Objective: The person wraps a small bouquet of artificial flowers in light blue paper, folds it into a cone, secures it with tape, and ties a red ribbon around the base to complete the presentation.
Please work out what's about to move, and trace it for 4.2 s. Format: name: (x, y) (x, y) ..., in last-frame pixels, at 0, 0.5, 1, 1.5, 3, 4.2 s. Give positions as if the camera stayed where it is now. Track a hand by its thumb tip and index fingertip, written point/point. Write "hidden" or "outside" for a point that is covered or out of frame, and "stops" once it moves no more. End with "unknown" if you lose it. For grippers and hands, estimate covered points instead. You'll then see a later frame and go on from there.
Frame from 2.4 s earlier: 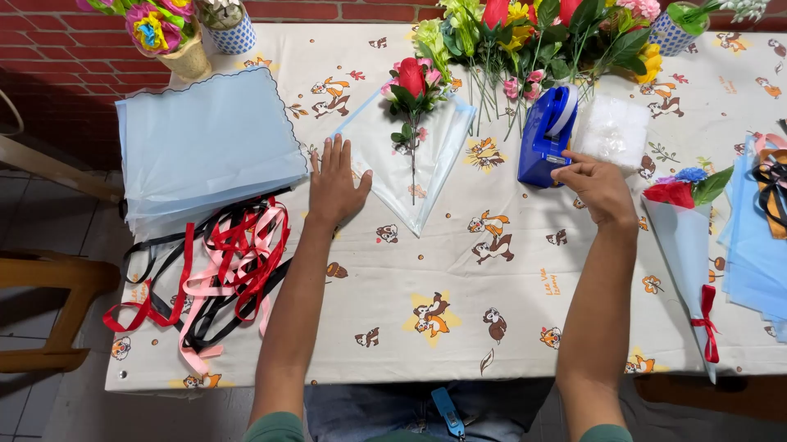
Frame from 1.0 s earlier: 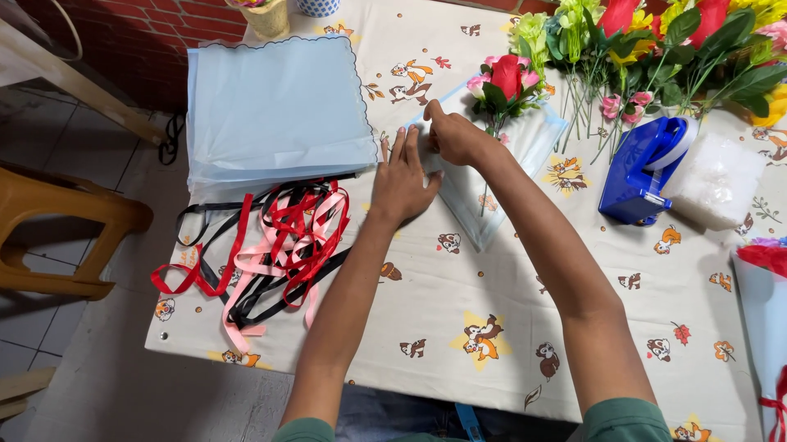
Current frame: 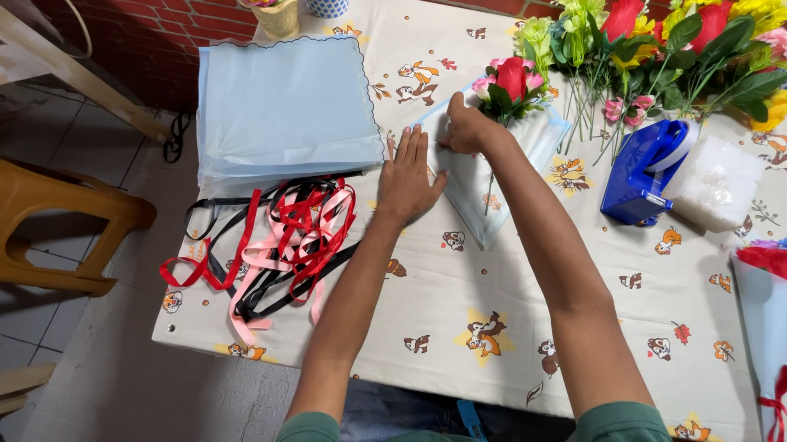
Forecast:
light blue wrapping sheet: (482, 182) (482, 182) (482, 182) (482, 182) (504, 174) (493, 178)
left hand: (446, 175)/(425, 136) (447, 175)/(425, 136) (445, 176)/(435, 133) (454, 177)/(448, 130) (512, 268)/(511, 238) (499, 263)/(494, 259)
right hand: (453, 144)/(451, 116) (444, 141)/(456, 118) (457, 144)/(453, 124) (541, 200)/(550, 190) (524, 202)/(543, 186) (509, 213)/(520, 187)

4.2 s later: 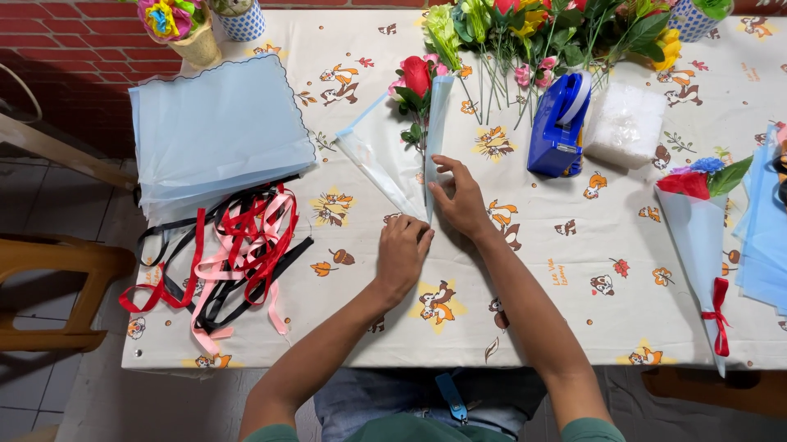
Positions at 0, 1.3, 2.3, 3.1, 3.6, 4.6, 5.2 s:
light blue wrapping sheet: (403, 153) (399, 150) (397, 138) (396, 137) (396, 138) (393, 142) (389, 149)
right hand: (432, 185)/(435, 158) (437, 169)/(435, 154) (443, 76)/(444, 75) (456, 77)/(449, 74) (449, 78)/(443, 72) (417, 147)/(422, 118) (428, 153)/(428, 128)

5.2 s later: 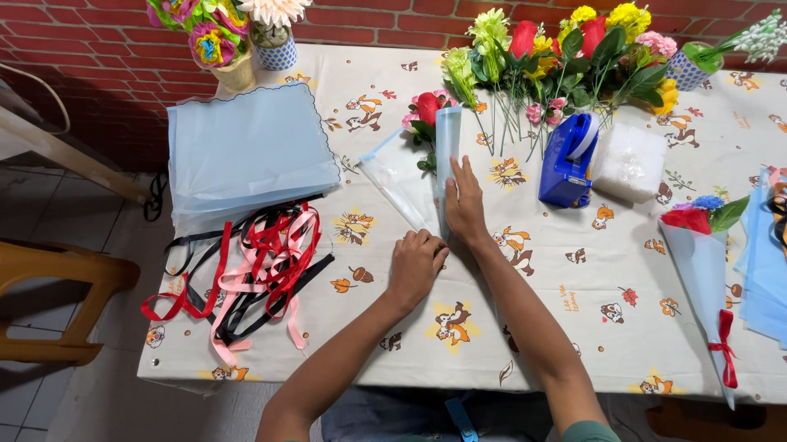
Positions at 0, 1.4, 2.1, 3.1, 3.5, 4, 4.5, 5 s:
light blue wrapping sheet: (421, 173) (438, 161) (441, 160) (443, 165) (445, 164) (442, 168) (450, 176) (454, 179)
red rose sprig with pink blossoms: (425, 115) (429, 110) (432, 108) (435, 108) (437, 106) (433, 111) (444, 116) (447, 121)
left hand: (447, 249)/(443, 248) (447, 251)/(434, 215) (455, 252)/(456, 217) (450, 252)/(436, 220) (451, 250)/(429, 212) (456, 244)/(443, 233) (457, 255)/(451, 250) (464, 258)/(457, 255)
right hand: (450, 180)/(450, 156) (444, 226)/(448, 211) (451, 228)/(451, 214) (450, 222)/(465, 197) (453, 221)/(470, 191) (449, 226)/(469, 203) (447, 228)/(445, 222) (445, 226)/(444, 223)

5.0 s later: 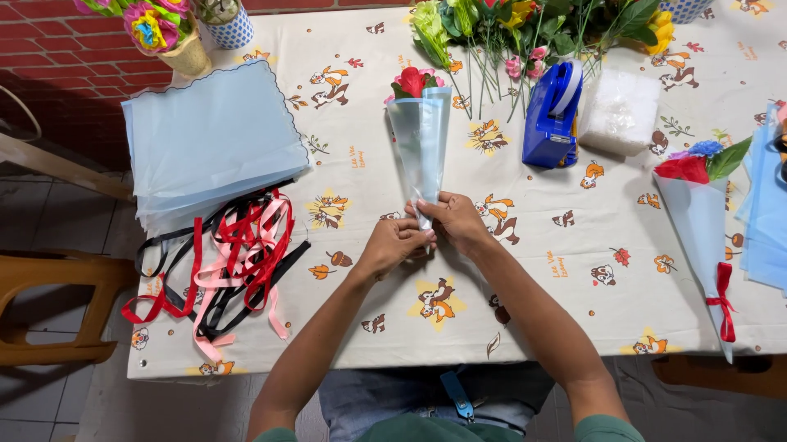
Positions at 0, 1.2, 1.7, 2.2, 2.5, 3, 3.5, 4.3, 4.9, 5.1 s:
light blue wrapping sheet: (421, 150) (402, 170) (398, 172) (401, 175) (401, 155) (397, 160) (394, 159) (384, 161) (379, 162) (378, 163)
red rose sprig with pink blossoms: (413, 86) (385, 106) (379, 111) (361, 120) (352, 119) (340, 127) (337, 133) (322, 139) (309, 140) (309, 140)
left hand: (437, 233)/(433, 230) (400, 196)/(391, 192) (396, 193)/(378, 187) (382, 166)/(354, 147) (390, 160)/(351, 133) (386, 170)/(362, 146) (381, 171)/(369, 155) (368, 159)/(362, 165) (354, 152)/(353, 159) (357, 154)/(355, 162)
right hand: (414, 202)/(415, 198) (403, 232)/(402, 218) (405, 238)/(401, 223) (421, 235)/(416, 207) (453, 209)/(439, 185) (460, 196)/(451, 174) (461, 194)/(456, 174) (467, 190)/(476, 183) (475, 194)/(476, 189) (476, 196)/(477, 189)

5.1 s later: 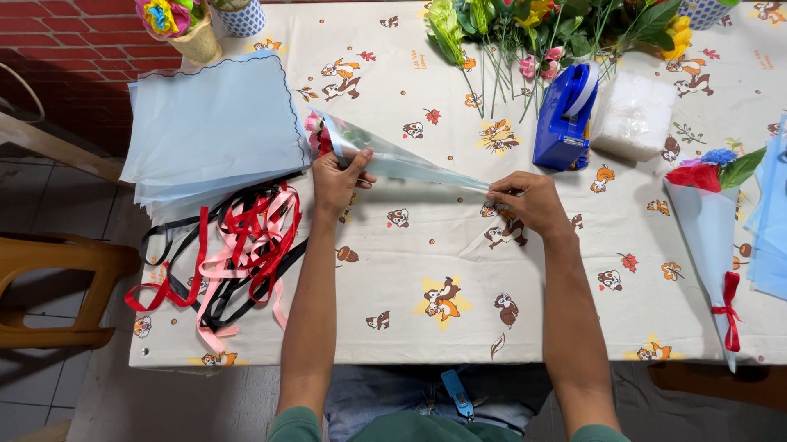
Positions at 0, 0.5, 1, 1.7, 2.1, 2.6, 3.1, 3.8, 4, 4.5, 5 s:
left hand: (370, 150)/(368, 158) (372, 152)/(371, 156) (375, 153)/(374, 155) (377, 155)/(376, 159) (375, 158)/(374, 165) (377, 162)/(376, 166) (386, 169)/(377, 161) (382, 161)/(378, 158) stops
right hand: (488, 197)/(489, 190) (496, 203)/(496, 192) (493, 208)/(496, 200) (499, 200)/(502, 185) (499, 199)/(503, 187) (500, 196)/(505, 184) (500, 195)/(504, 183) (501, 197)/(503, 194) (498, 198)/(502, 196) (492, 188)/(495, 186) (499, 189)/(501, 188)

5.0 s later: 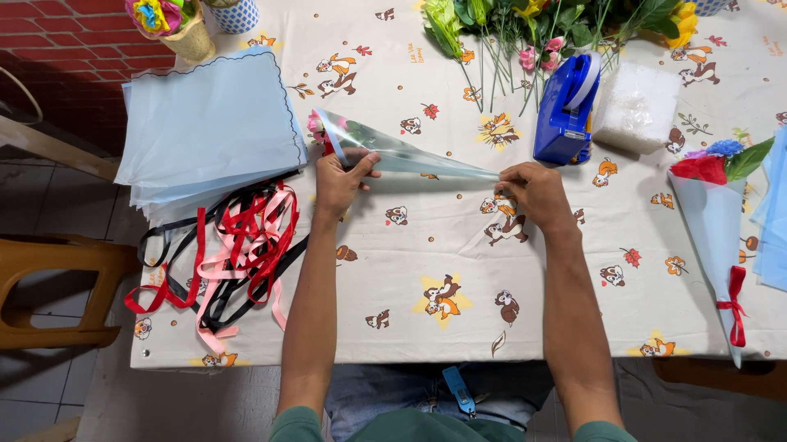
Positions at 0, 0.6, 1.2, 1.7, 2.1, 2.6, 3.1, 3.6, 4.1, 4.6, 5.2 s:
left hand: (378, 154)/(372, 154) (378, 153)/(374, 154) (381, 154)/(377, 151) (385, 160)/(382, 157) (386, 163)/(383, 159) (385, 169)/(381, 161) (383, 164)/(379, 162) stops
right hand: (499, 184)/(502, 183) (505, 184)/(524, 177) (509, 180)/(526, 174) (510, 176)/(531, 170) (510, 176)/(531, 171) (511, 176)/(530, 171) (510, 177)/(530, 172) (509, 179)/(530, 174) (513, 178)/(531, 173) (577, 144)/(568, 150) (568, 128)/(570, 127)

